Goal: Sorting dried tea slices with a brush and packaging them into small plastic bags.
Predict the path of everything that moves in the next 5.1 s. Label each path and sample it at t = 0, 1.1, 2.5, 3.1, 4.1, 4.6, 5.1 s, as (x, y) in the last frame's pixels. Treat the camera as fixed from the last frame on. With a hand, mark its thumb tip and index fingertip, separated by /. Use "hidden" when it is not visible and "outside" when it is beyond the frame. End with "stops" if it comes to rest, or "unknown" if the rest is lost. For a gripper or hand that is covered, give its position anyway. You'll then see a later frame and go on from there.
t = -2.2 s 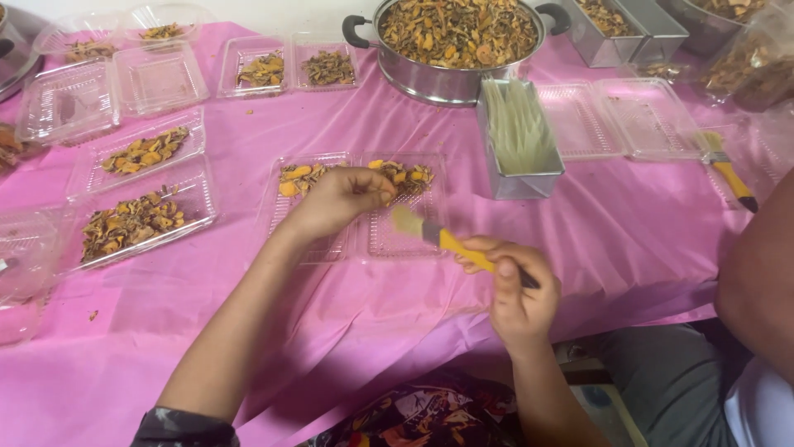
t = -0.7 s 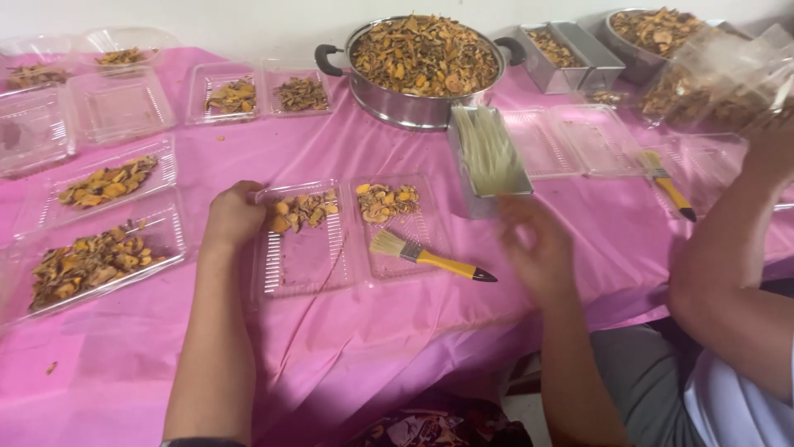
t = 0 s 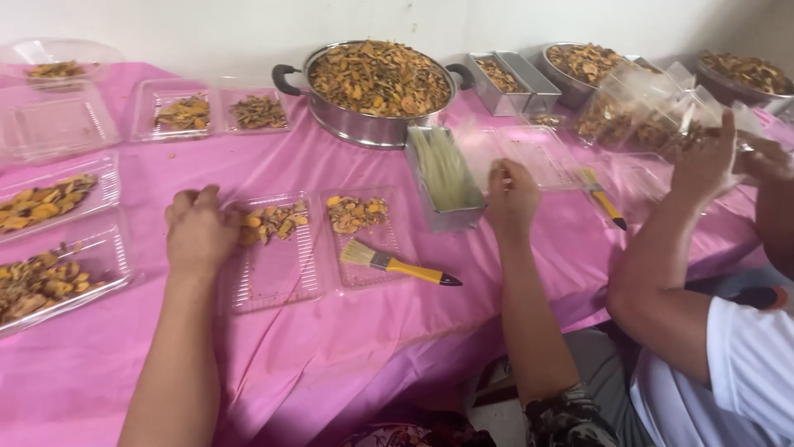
small clear plastic bag: (479, 151) (277, 196) (267, 203) (269, 209) (340, 214) (270, 187) (280, 186)
left hand: (236, 213)/(215, 191) (254, 146)/(257, 144) (229, 151)/(240, 156) (236, 155)/(243, 163) (356, 245)/(331, 168) (300, 198)/(257, 169) (304, 202)/(264, 163)
right hand: (493, 165)/(493, 163) (314, 200)/(319, 165) (305, 231)/(293, 209) (299, 232)/(293, 215) (356, 208)/(343, 189) (410, 290)/(403, 268) (441, 277)/(427, 262)

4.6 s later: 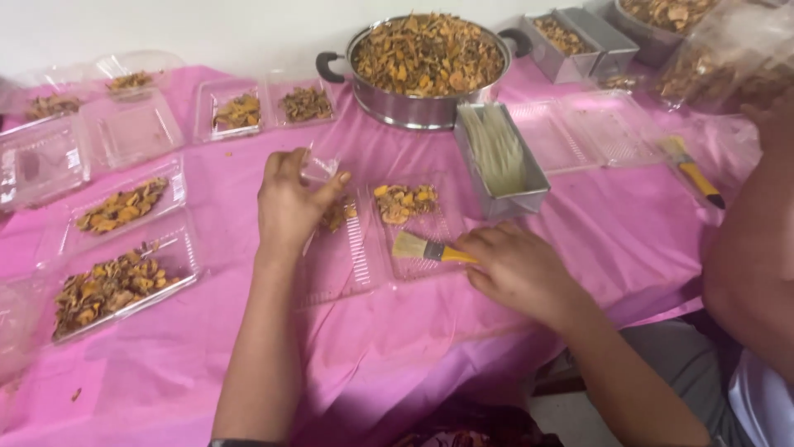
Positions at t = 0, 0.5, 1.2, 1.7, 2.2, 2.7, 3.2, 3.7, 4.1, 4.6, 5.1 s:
yellow-handled brush: (454, 255) (470, 240) (507, 157) (506, 163) stops
small clear plastic bag: (320, 171) (329, 170) (341, 178) (363, 193) (363, 193) (375, 188) (380, 193) (357, 176) (354, 188) (340, 197) (344, 223)
bunch of dried tea slices: (404, 201) (404, 201) (404, 201) (374, 192) (390, 190) (402, 177) (394, 182) (354, 148) (354, 145) (392, 194) (396, 200)
left hand: (349, 181)/(307, 154) (354, 185)/(313, 147) (362, 191)/(332, 157) (384, 223)/(353, 173) (384, 224)/(352, 172) (396, 215)/(362, 171) (403, 214)/(370, 168) (391, 181)/(367, 161) (364, 174)/(373, 170) (353, 145)/(355, 165) (375, 215)/(377, 223)
right hand: (466, 273)/(458, 250) (500, 260)/(484, 243) (496, 157)/(505, 141) (394, 220)/(384, 201) (405, 190)/(394, 171) (411, 173)/(409, 149) (401, 190)/(388, 172) (377, 165)/(348, 162) (382, 157)/(343, 141) (403, 209)/(395, 191) (398, 194)/(386, 191)

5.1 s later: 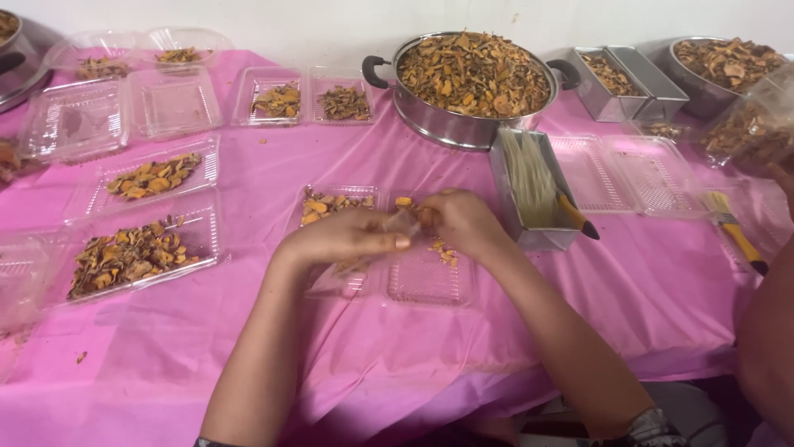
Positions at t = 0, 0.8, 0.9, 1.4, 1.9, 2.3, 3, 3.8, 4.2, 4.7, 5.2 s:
small clear plastic bag: (378, 240) (414, 208) (415, 203) (381, 216) (407, 209) (417, 206) (375, 202) (400, 208) (405, 207) (399, 193) (356, 196)
bunch of dried tea slices: (428, 220) (426, 207) (442, 235) (413, 225) (439, 216) (428, 200) (411, 219) (432, 201) (417, 201) (406, 186) (403, 214)
left hand: (414, 237)/(411, 244) (438, 233)/(405, 185) (438, 229)/(404, 181) (403, 172)/(407, 199) (423, 241)/(401, 181) (435, 236)/(407, 184) (389, 164)/(391, 163) (414, 237)/(390, 182) (422, 231)/(396, 186) (429, 214)/(401, 164) (356, 150)/(367, 174)
right hand: (430, 214)/(419, 209) (429, 194)/(412, 174) (438, 187)/(415, 161) (441, 260)/(407, 226) (448, 210)/(439, 200) (433, 203)/(423, 183) (411, 241)/(406, 206) (427, 209)/(424, 184) (416, 210)/(406, 199) (420, 176)/(396, 157) (407, 242)/(396, 212)

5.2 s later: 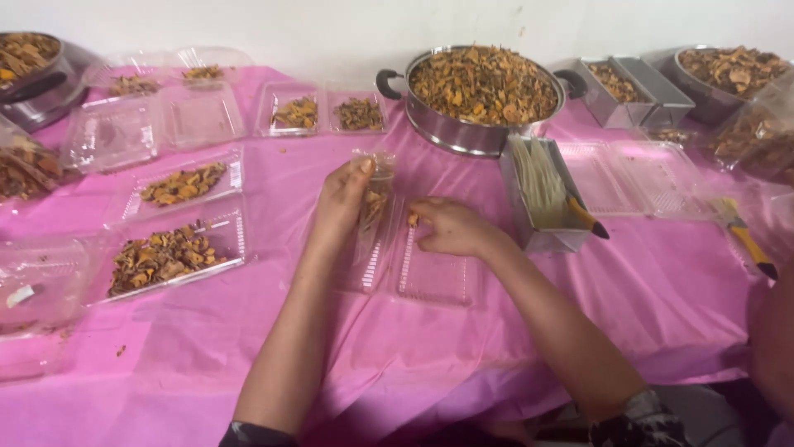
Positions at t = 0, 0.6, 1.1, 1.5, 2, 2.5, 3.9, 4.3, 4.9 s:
small clear plastic bag: (372, 202) (390, 204) (402, 199) (409, 212) (403, 203) (374, 213) (384, 196) (395, 214) (407, 210)
bunch of dried tea slices: (414, 220) (431, 225) (420, 220) (431, 205) (406, 201) (375, 219) (382, 211) (389, 225) (400, 222)
left hand: (373, 159)/(382, 182) (405, 179)/(405, 198) (418, 215)/(393, 175) (417, 234)/(403, 186) (419, 217)/(399, 172) (393, 174)/(381, 151) (401, 177)/(402, 176) (414, 201)/(418, 216) (433, 199)/(430, 216)
right hand: (419, 246)/(407, 218) (434, 252)/(427, 217) (427, 233)/(422, 234) (433, 212)/(427, 201) (420, 206)/(401, 182) (400, 185)/(390, 155) (440, 185)/(437, 155) (405, 232)/(400, 216) (412, 228)/(411, 213)

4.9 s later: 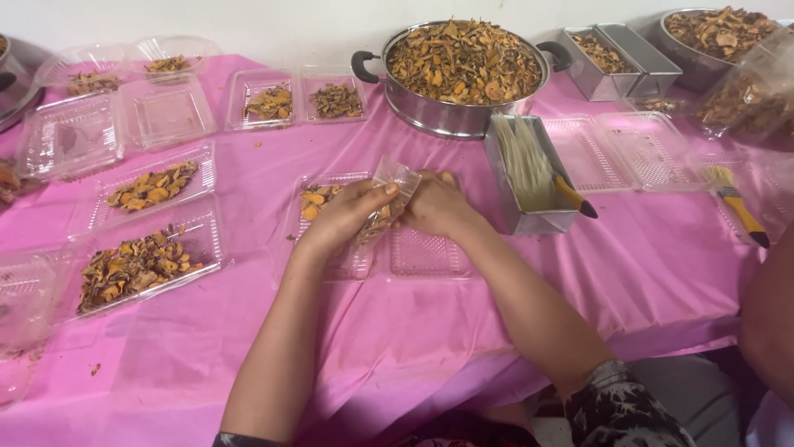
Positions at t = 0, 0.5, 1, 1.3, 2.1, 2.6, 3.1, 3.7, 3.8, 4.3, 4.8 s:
small clear plastic bag: (385, 202) (385, 203) (380, 181) (396, 197) (398, 194) (385, 179) (383, 195) (358, 169) (375, 179) (397, 185) (366, 169)
bunch of dried tea slices: (378, 216) (379, 217) (374, 188) (389, 207) (393, 200) (385, 180) (382, 206) (357, 172) (372, 181) (395, 189) (367, 166)
left hand: (411, 190)/(410, 207) (405, 192)/(404, 206) (411, 201)/(386, 165) (401, 226)/(382, 170) (420, 220)/(394, 170) (402, 191)/(395, 155) (384, 174)/(390, 183) (394, 190)/(357, 143) (397, 202)/(368, 149) (416, 213)/(387, 157) (386, 178)/(367, 141)
right hand: (396, 218)/(394, 202) (432, 201)/(432, 189) (425, 212)/(419, 212) (423, 192)/(409, 179) (416, 183)/(402, 161) (418, 124)/(403, 106) (440, 232)/(425, 204) (445, 217)/(441, 217) (444, 212)/(440, 213) (411, 178)/(395, 159) (439, 205)/(427, 196)

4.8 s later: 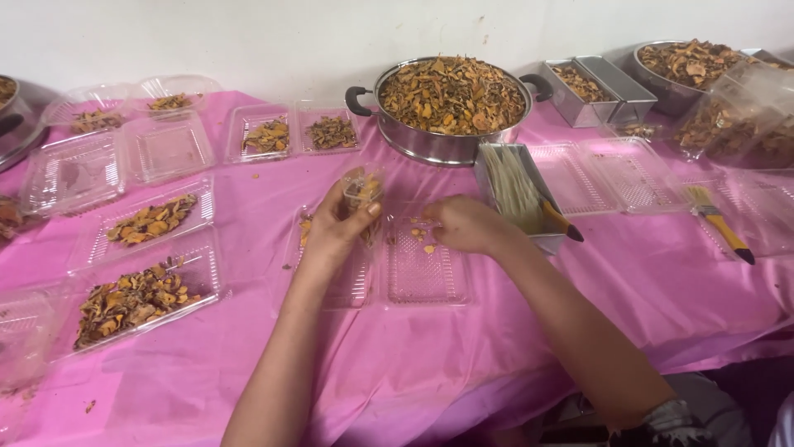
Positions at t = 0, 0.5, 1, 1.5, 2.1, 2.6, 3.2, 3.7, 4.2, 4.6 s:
small clear plastic bag: (362, 199) (379, 217) (395, 234) (370, 213) (399, 222) (391, 213) (381, 213) (395, 225) (364, 204) (369, 208)
bunch of dried tea slices: (363, 196) (379, 226) (393, 244) (370, 222) (392, 227) (389, 215) (378, 215) (393, 228) (363, 208) (368, 211)
left hand: (382, 208)/(363, 172) (390, 212)/(386, 191) (400, 210)/(400, 228) (367, 186)/(373, 202) (406, 247)/(384, 197) (414, 240)/(386, 188) (405, 230)/(374, 186) (403, 254)/(382, 197) (391, 215)/(360, 173) (395, 223)/(364, 178)
right hand: (435, 231)/(422, 222) (411, 240)/(405, 228) (442, 226)/(434, 220) (449, 238)/(445, 232) (439, 213)/(432, 208) (431, 182)/(414, 177) (422, 258)/(410, 256) (408, 216)/(394, 207) (433, 246)/(421, 231) (421, 259)/(417, 261)

